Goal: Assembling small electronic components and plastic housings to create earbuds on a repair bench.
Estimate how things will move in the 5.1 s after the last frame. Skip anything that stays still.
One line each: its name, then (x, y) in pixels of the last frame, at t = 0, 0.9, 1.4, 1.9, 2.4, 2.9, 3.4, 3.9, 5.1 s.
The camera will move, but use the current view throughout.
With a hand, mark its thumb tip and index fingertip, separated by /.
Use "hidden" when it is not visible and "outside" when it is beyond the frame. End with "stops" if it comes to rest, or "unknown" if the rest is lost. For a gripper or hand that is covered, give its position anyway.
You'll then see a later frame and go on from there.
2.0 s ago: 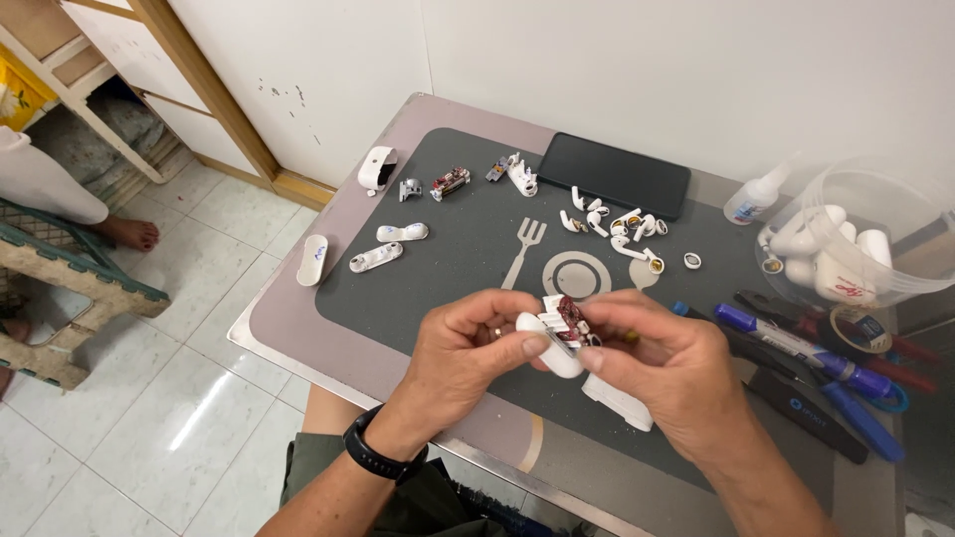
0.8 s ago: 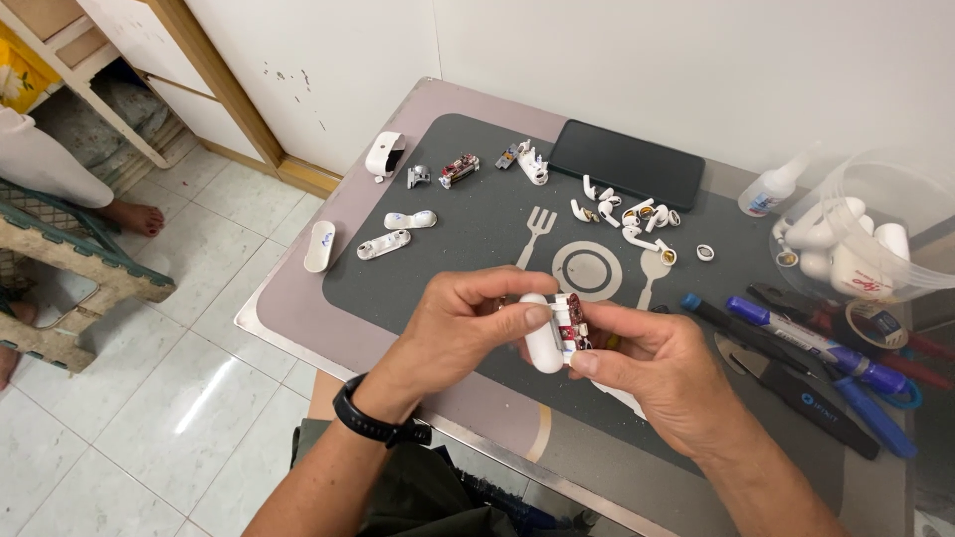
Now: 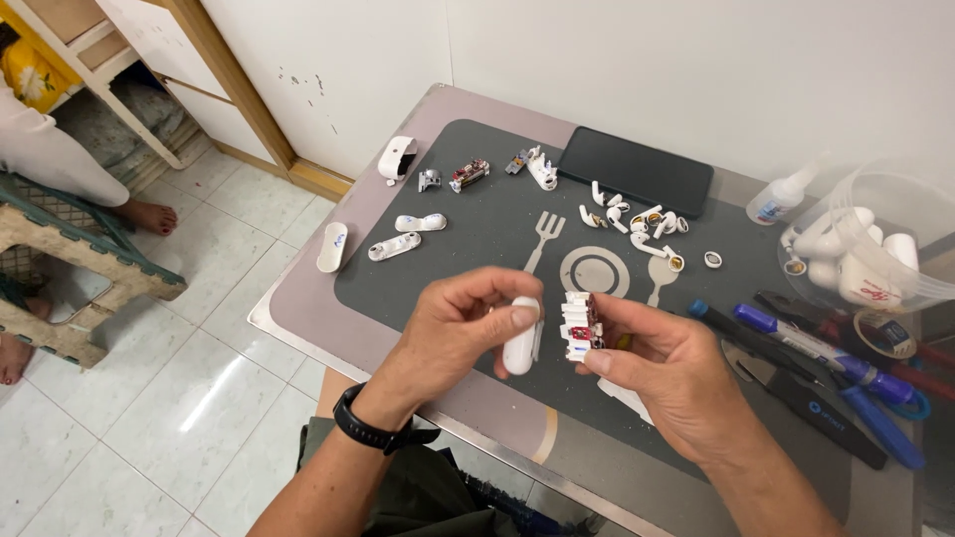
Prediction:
white case lid with hinge: (521, 336) (533, 388) (536, 374) (539, 362) (539, 372) (541, 371) (545, 375) (532, 384) (548, 330)
left hand: (534, 315)/(545, 298) (564, 387)/(570, 347) (555, 358)/(559, 344) (565, 367)/(575, 345) (566, 357)/(568, 334) (567, 356)/(570, 327) (572, 362)/(575, 320) (561, 364)/(567, 316) (548, 336)/(558, 288)
right hand: (589, 363)/(587, 298) (600, 346)/(576, 352) (583, 350)/(586, 337) (579, 345)/(590, 292) (579, 345)/(588, 293) (582, 344)/(597, 286) (586, 349)/(594, 297) (606, 338)/(592, 290) (593, 338)/(585, 304)

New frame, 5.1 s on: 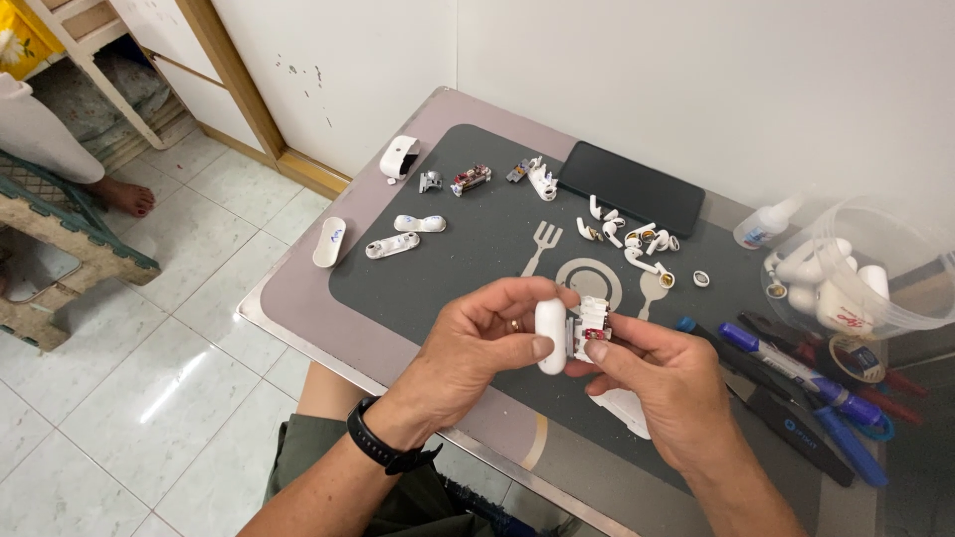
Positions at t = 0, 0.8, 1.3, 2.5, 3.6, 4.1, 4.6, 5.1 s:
white case lid with hinge: (551, 336) (562, 323) (554, 315) (568, 319) (552, 314) (502, 305) (463, 298) (437, 288)
white frame with red circuit board: (591, 328) (591, 328) (591, 329) (595, 320) (601, 317) (676, 277) (671, 279) (661, 287)
left hand: (550, 342)/(563, 295) (562, 335)/(569, 281) (560, 324)/(565, 272) (565, 331)/(564, 269) (561, 324)/(554, 276) (493, 322)/(507, 284) (455, 295)/(461, 275) (419, 265)/(438, 263)
right hand: (589, 346)/(582, 313) (584, 348)/(581, 317) (590, 346)/(583, 327) (592, 350)/(585, 312) (603, 346)/(594, 315) (676, 304)/(662, 286) (675, 303)/(660, 288) (667, 307)/(653, 295)

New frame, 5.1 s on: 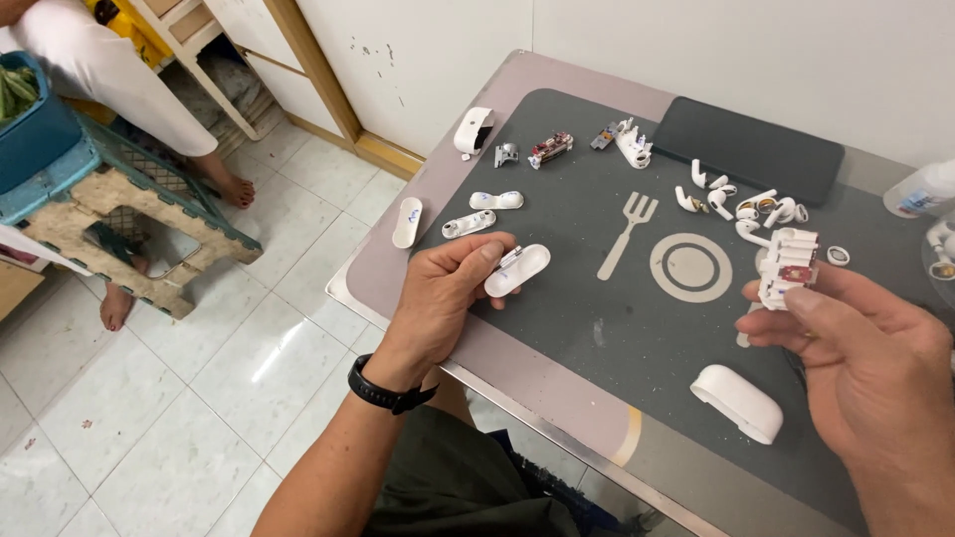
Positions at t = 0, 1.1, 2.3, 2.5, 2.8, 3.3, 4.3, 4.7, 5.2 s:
white case lid with hinge: (518, 270) (540, 287) stops
white frame with red circuit board: (788, 268) (791, 270) (724, 301) (692, 322) (687, 330) (707, 313) (717, 304) (706, 299) (691, 305)
white charging case body shell: (737, 403) (737, 403) (652, 358) (634, 366) (618, 354) (640, 344) (616, 325) (625, 298) (643, 306)
left hand: (499, 246)/(518, 243) (647, 382)/(682, 360) (650, 334)/(661, 342) (634, 314)/(625, 355) (623, 304)/(609, 340) (636, 329)/(637, 314) (589, 313)/(612, 295) (598, 302)/(602, 275) (642, 317)/(645, 272)
right hand: (796, 294)/(775, 278) (795, 297)/(777, 261) (730, 331)/(727, 286) (702, 352)/(701, 301) (694, 351)/(687, 315) (727, 329)/(704, 300) (745, 310)/(721, 292) (712, 327)/(718, 279) (708, 321)/(710, 280)

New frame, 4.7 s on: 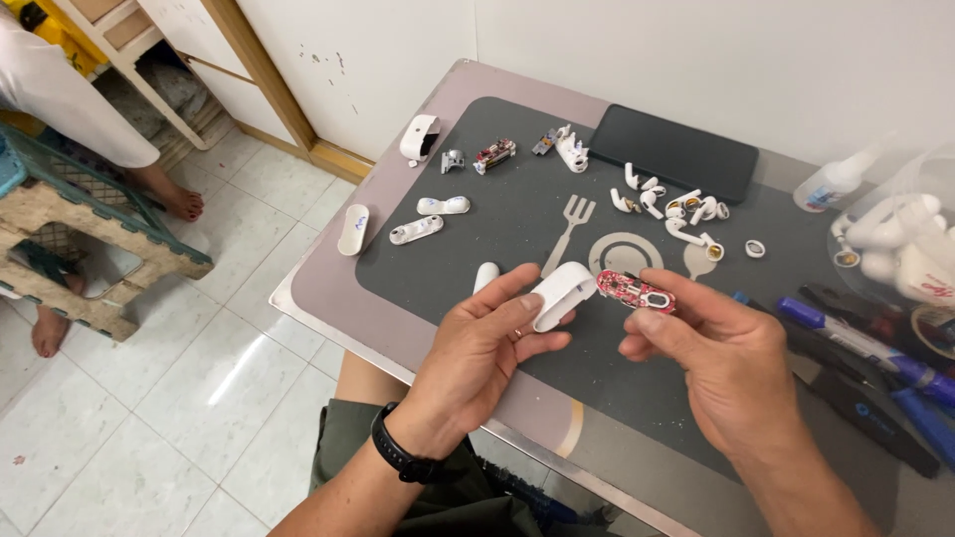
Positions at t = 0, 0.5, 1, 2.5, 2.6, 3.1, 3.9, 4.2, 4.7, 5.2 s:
white frame with red circuit board: (636, 292) (621, 299) (629, 292) (581, 359) (583, 360) (580, 360) hidden hidden hidden hidden
white charging case body shell: (561, 295) (578, 301) (596, 306) (585, 342) (587, 343) (579, 347) (576, 348) (575, 353) (606, 337) (591, 350)
white oval lid insert: (416, 230) (416, 230) (416, 230) (416, 230) (416, 230) (416, 230) (416, 230) (416, 230) (416, 230) (411, 268)
left hand: (536, 300)/(541, 275) (575, 312)/(579, 269) (602, 320)/(597, 271) (570, 353)/(591, 330) (570, 354)/(595, 332) (568, 352)/(586, 335) (567, 356)/(581, 358) (553, 359)/(571, 362) (468, 286)/(462, 245) (388, 281)/(386, 291)
right hand: (641, 319)/(645, 273) (636, 313)/(638, 275) (636, 309)/(647, 304) (592, 371)/(585, 325) (595, 367)/(586, 320) (597, 363)/(575, 323) (603, 365)/(589, 325) (609, 370)/(599, 330) (631, 359)/(613, 324) (593, 375)/(592, 333)

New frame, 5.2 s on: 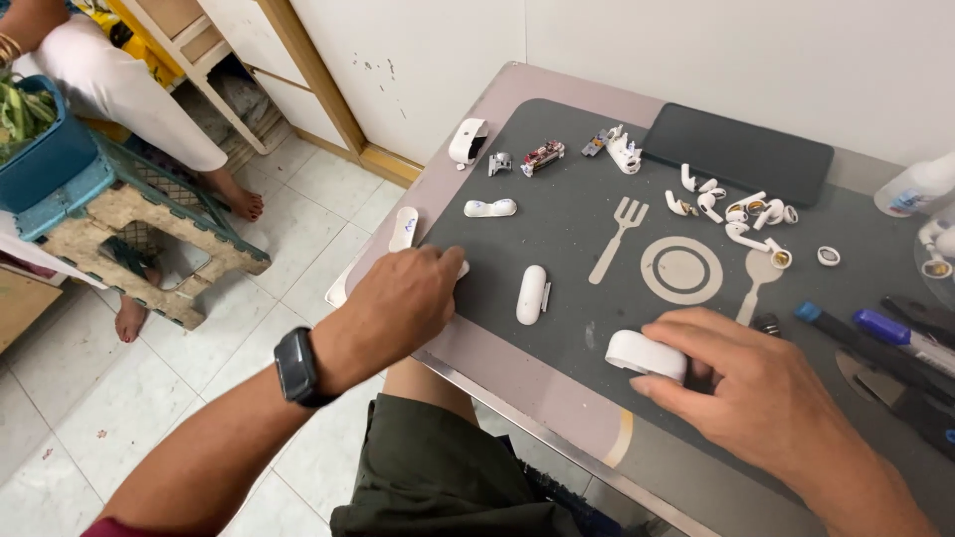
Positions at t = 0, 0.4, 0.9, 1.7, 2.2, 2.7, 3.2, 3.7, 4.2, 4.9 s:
white case lid with hinge: (531, 295) (531, 295) (546, 289) (587, 270) (656, 290) (641, 286) (643, 288) (656, 297) (667, 308) (668, 310)
white oval lid insert: (461, 268) (660, 360) (716, 299) (713, 287) (702, 293) (699, 299) (700, 303) (706, 306) (712, 307) (702, 314)
left hand: (439, 280)/(437, 290) (607, 349)/(632, 353) (541, 301)/(553, 271) (597, 294)/(593, 287) (673, 304)/(688, 288) (661, 301)/(683, 282) (658, 301)/(681, 285) (673, 315)/(681, 306) (678, 327)/(692, 273) (673, 328)/(686, 265)
right hand: (647, 383)/(647, 339) (651, 375)/(656, 317) (716, 317)/(715, 281) (719, 310)/(712, 274) (716, 313)/(707, 286) (725, 321)/(721, 296) (698, 328)/(695, 303) (708, 318)/(696, 326) (714, 321)/(704, 310) (713, 326)/(696, 308)

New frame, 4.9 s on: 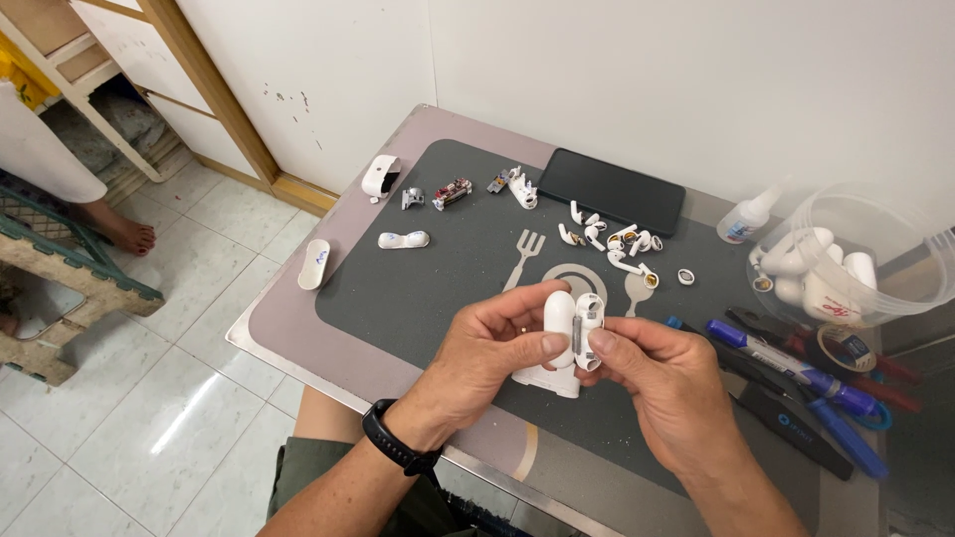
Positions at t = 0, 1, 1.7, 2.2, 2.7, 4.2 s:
white case lid with hinge: (560, 328) (566, 331) (571, 316) (567, 317) (470, 314) (483, 333)
white charging case body shell: (546, 379) (546, 379) (546, 379) (546, 379) (544, 376) (547, 358)
white oval lid insert: (589, 330) (594, 340) (580, 318) (569, 314) (470, 311) (486, 330)
left hand: (561, 343)/(570, 287) (564, 347)/(576, 291) (571, 333)/(583, 287) (566, 335)/(579, 283) (471, 321)/(472, 286) (487, 346)/(490, 304)
right hand: (596, 340)/(583, 325) (603, 347)/(577, 343) (589, 334)/(586, 304) (596, 332)/(597, 295) (575, 410)/(538, 362) (565, 377)/(553, 339)

